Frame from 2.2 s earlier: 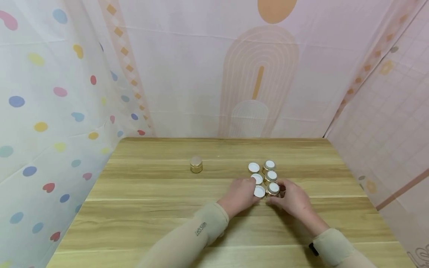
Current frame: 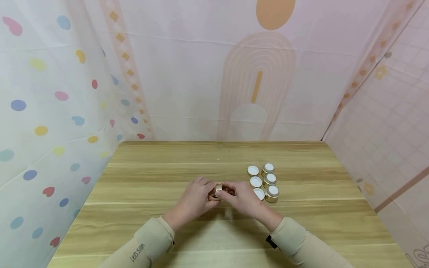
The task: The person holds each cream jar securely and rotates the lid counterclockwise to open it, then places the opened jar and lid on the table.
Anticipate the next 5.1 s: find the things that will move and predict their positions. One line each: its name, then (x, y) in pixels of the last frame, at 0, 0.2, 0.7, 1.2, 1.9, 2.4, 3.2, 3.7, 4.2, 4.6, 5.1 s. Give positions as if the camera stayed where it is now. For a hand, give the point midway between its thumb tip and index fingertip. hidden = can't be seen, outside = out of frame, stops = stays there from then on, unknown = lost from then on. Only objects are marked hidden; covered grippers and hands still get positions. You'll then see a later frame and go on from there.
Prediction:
left hand: (209, 193) (209, 194) (204, 189) (201, 189) (203, 191) (203, 193) (204, 195) stops

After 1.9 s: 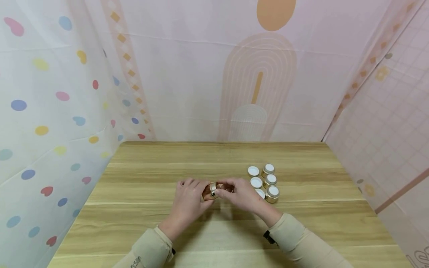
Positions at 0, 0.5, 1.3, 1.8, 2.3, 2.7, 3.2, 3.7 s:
gold jar lid with white lining: (214, 190) (215, 190) (217, 193) (218, 193) (218, 193) (218, 193) (219, 193) (226, 190)

